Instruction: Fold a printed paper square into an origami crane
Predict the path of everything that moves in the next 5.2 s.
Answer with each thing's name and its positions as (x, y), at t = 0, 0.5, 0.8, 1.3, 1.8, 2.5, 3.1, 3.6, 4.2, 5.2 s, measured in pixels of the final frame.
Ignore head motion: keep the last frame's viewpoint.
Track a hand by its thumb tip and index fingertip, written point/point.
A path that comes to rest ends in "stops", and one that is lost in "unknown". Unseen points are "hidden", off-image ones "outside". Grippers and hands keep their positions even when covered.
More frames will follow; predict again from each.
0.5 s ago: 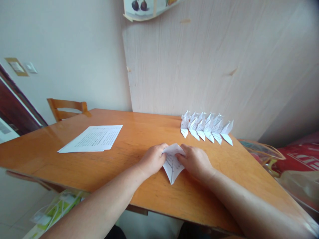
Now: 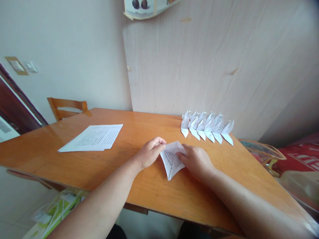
left hand: (165, 146)/(167, 147) (163, 152)/(166, 153) (164, 152)/(168, 153) (168, 152)/(168, 154) (168, 153)/(167, 155) (169, 153)/(166, 155) (168, 154)/(167, 156) (168, 153)/(166, 155) (168, 154)/(166, 155) (167, 152)/(166, 152)
right hand: (180, 154)/(183, 155) (179, 153)/(182, 155) (180, 153)/(182, 155) (180, 153)/(182, 155) (178, 154)/(183, 158) (193, 160)/(191, 163) (190, 161)/(189, 163) (191, 161)/(190, 165) (186, 158)/(187, 163) (180, 161)/(183, 162)

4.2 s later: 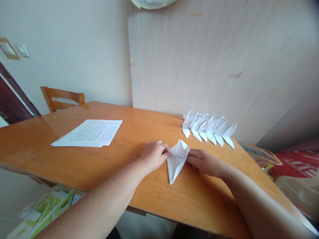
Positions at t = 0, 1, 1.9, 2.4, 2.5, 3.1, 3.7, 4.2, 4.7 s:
left hand: (169, 154)/(167, 155) (168, 152)/(167, 152) (174, 161)/(175, 154) (174, 161)/(178, 155) (174, 161)/(178, 155) (166, 153)/(174, 156) (170, 159)/(176, 159) (168, 158)/(174, 158) (167, 159)/(175, 159)
right hand: (188, 160)/(189, 165) (181, 162)/(184, 164) (183, 151)/(189, 149) (188, 151)/(190, 141) (189, 150)/(187, 141) (189, 158)/(194, 165) (183, 164)/(191, 173) (184, 160)/(175, 158) (185, 162)/(175, 162)

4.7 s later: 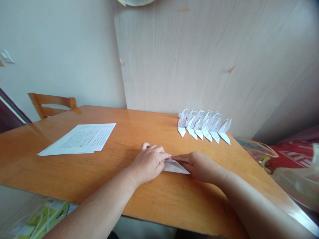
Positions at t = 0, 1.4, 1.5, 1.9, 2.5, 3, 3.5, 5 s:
left hand: (162, 161)/(170, 160) (163, 159)/(165, 161) (164, 159)/(167, 164) (162, 162)/(169, 165) (167, 166)/(170, 166) (170, 179)/(170, 164) (172, 182)/(169, 165) (178, 199)/(172, 166)
right hand: (180, 163)/(171, 163) (174, 168)/(174, 173) (174, 168)/(173, 174) (175, 170)/(172, 176) (180, 168)/(175, 171) (178, 171)/(177, 175) stops

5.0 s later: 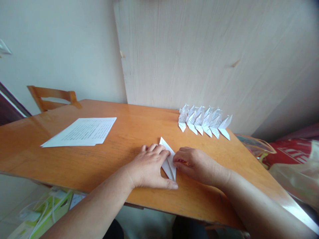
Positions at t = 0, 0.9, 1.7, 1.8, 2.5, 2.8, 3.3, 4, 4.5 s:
left hand: (176, 189)/(172, 159) (180, 183)/(172, 157) (175, 176)/(172, 156) (173, 176)/(172, 157) (174, 177)/(172, 153) (174, 178)/(173, 149) (174, 179)/(172, 149) (172, 180)/(170, 155) (174, 181)/(170, 157)
right hand: (177, 163)/(176, 167) (175, 177)/(181, 176) (176, 176)/(185, 180) (175, 178)/(185, 180) (181, 157)/(180, 162) (176, 162)/(172, 165) (178, 161)/(172, 159) (175, 169)/(173, 167) (178, 171)/(173, 171)

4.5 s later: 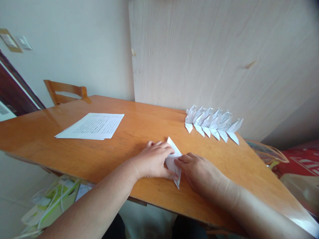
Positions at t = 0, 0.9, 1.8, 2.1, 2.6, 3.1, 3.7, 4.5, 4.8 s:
partly folded white printed paper: (173, 161) (176, 166) stops
left hand: (180, 180)/(176, 157) (178, 187)/(180, 137) (178, 188)/(180, 139) (177, 187)/(180, 140) (172, 178)/(180, 142) (172, 159)/(173, 160) (166, 183)/(177, 189) (164, 190)/(177, 194) (166, 190)/(176, 195)
right hand: (184, 171)/(179, 171) (179, 157)/(173, 159) (176, 164)/(167, 161) (175, 165)/(165, 161) (176, 165)/(165, 160) (175, 165)/(170, 164) (175, 165)/(174, 168) stops

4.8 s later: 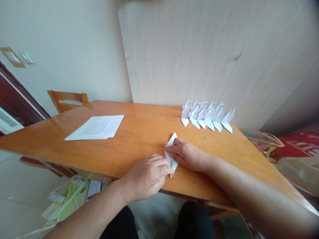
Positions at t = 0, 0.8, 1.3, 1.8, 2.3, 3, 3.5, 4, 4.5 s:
left hand: (163, 175)/(172, 178) (165, 183)/(170, 186) (162, 176)/(172, 177) (163, 178)/(173, 179) (161, 177)/(170, 181) (166, 170)/(181, 160) (162, 175)/(179, 168) (162, 176)/(179, 166) (165, 183)/(177, 167)

